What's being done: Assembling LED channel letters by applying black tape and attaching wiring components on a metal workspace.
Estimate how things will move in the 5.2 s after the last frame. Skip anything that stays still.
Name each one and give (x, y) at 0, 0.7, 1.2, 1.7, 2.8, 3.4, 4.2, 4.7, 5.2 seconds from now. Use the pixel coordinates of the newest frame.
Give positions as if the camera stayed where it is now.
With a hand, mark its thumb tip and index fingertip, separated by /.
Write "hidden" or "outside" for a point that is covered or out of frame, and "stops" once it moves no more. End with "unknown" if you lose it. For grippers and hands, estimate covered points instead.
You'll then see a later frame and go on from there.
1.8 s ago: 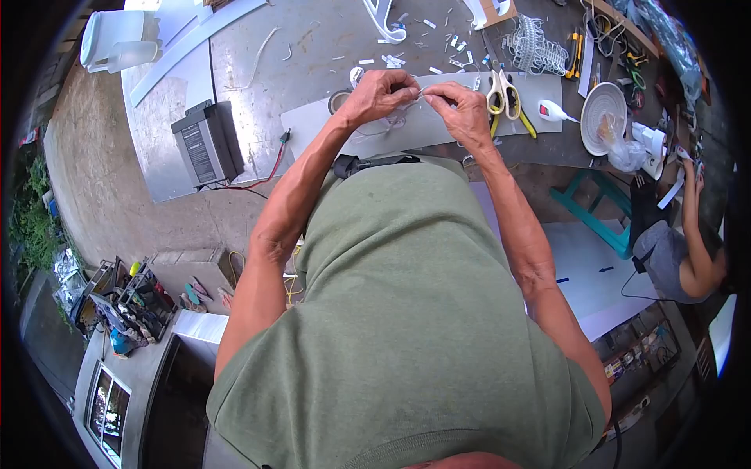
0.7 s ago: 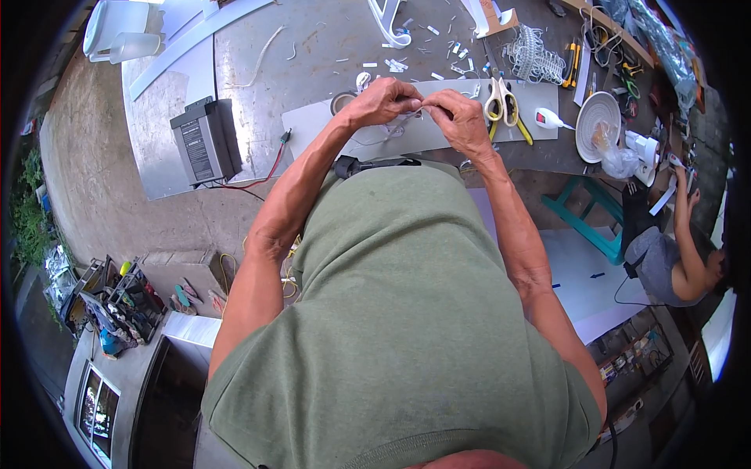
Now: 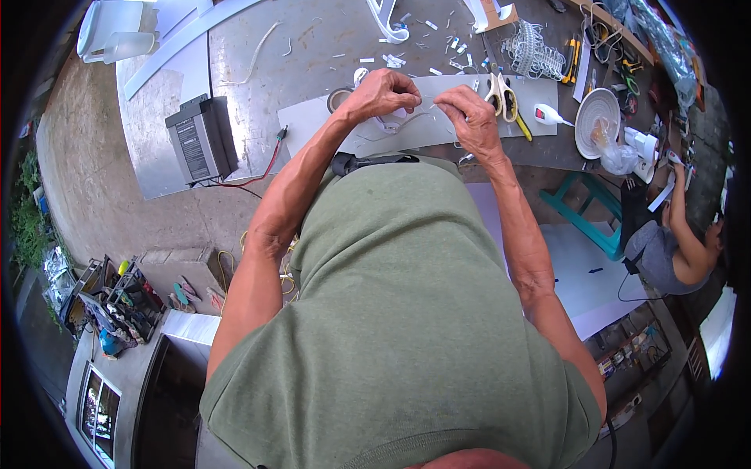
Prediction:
left hand: (418, 101)/(416, 101) (421, 106)/(420, 98) (425, 109)/(425, 102) (425, 111)/(425, 104) (423, 121)/(424, 114) stops
right hand: (441, 106)/(439, 99) (438, 109)/(436, 106) (438, 111)/(435, 105) (438, 111)/(438, 108) (437, 117)/(438, 116) (439, 123)/(439, 106) (431, 119)/(434, 118) (436, 127)/(438, 111) (433, 123)/(438, 118)

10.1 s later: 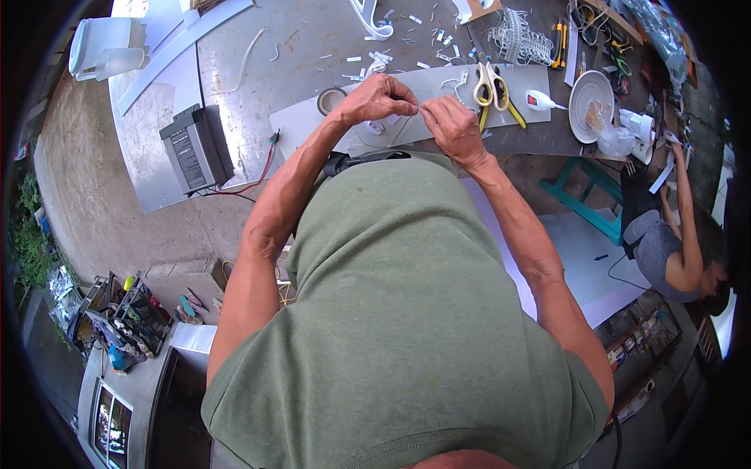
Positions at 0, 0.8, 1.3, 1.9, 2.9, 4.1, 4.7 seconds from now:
right hand: (426, 113)/(428, 107) (427, 112)/(427, 106) (426, 103)/(427, 99) (423, 108)/(420, 102) (429, 103)/(421, 98) (417, 106)/(412, 109) (420, 107)/(411, 114)

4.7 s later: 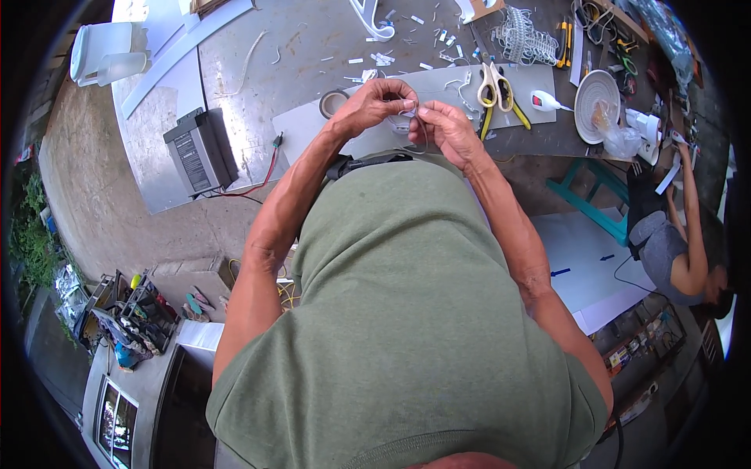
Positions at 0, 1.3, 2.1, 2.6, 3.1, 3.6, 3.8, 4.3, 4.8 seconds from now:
right hand: (424, 109)/(415, 115) (424, 111)/(421, 99) (422, 110)/(419, 98) (420, 110)/(422, 102) (419, 101)/(416, 109) (420, 103)/(419, 113) stops

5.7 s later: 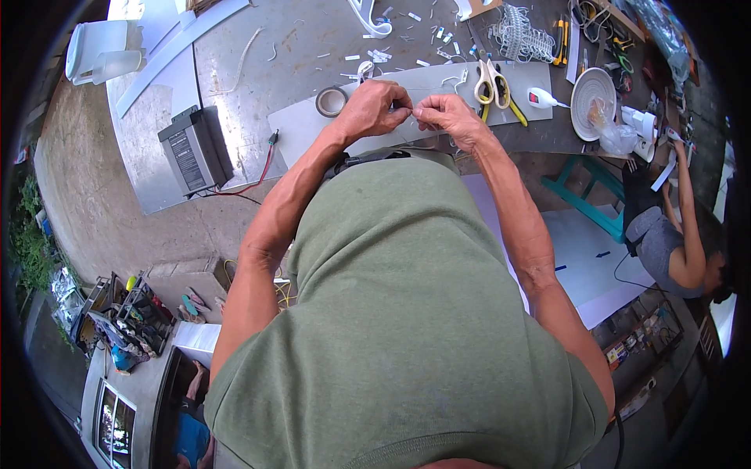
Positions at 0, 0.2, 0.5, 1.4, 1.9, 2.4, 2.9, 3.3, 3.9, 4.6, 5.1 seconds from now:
black tape roll: (331, 101) (331, 101) (331, 101) (331, 101) (331, 101) (331, 101) (331, 101) (331, 101) (344, 101) (381, 106) (384, 111)
thin white wire: (412, 111) (412, 111) (413, 110) (413, 110) (412, 109) (415, 113) (419, 97) (425, 97) (434, 100) hidden hidden
left hand: (406, 113)/(407, 107) (407, 113)/(406, 108) (406, 113)/(407, 107) (407, 111)/(404, 107) (406, 112)/(405, 108) (408, 115)/(409, 108) (405, 104)/(401, 93) (345, 121)/(318, 85) (356, 118)/(339, 82) (383, 128)/(371, 53) (394, 133)/(394, 84)
right hand: (414, 112)/(414, 117) (415, 112)/(414, 118) (415, 112)/(415, 116) (417, 112)/(417, 105) (417, 114)/(419, 110) (421, 116)/(421, 112) (431, 101)/(432, 98) (435, 98)/(436, 89) (451, 89)/(442, 79) (406, 100)/(401, 89) (403, 102)/(405, 98)

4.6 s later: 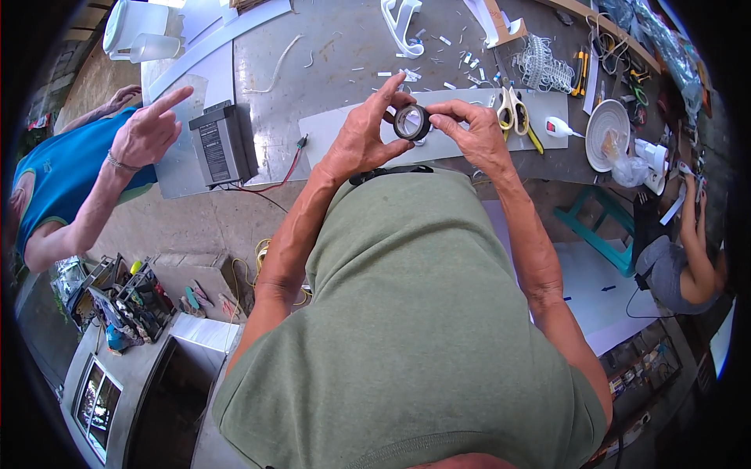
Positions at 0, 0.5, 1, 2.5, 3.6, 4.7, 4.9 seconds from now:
black tape roll: (411, 122) (413, 127) (410, 135) (541, 190) (573, 190) (352, 379) (358, 322)
white plate with bagged bread: (608, 136) (608, 136) (608, 136) (608, 136) (613, 129) (295, 56) (288, 50)
left hand: (410, 144)/(407, 71) (420, 149)/(424, 103) (415, 150)/(412, 122) (538, 205)/(532, 181) (572, 209)/(561, 182) (393, 385)/(392, 372) (377, 335)/(370, 287)
right hand: (434, 119)/(430, 108) (431, 121)/(433, 117) (431, 138)/(436, 132) (572, 171)/(567, 164) (601, 159)/(600, 157) (335, 55)/(335, 52) (321, 56)/(321, 59)

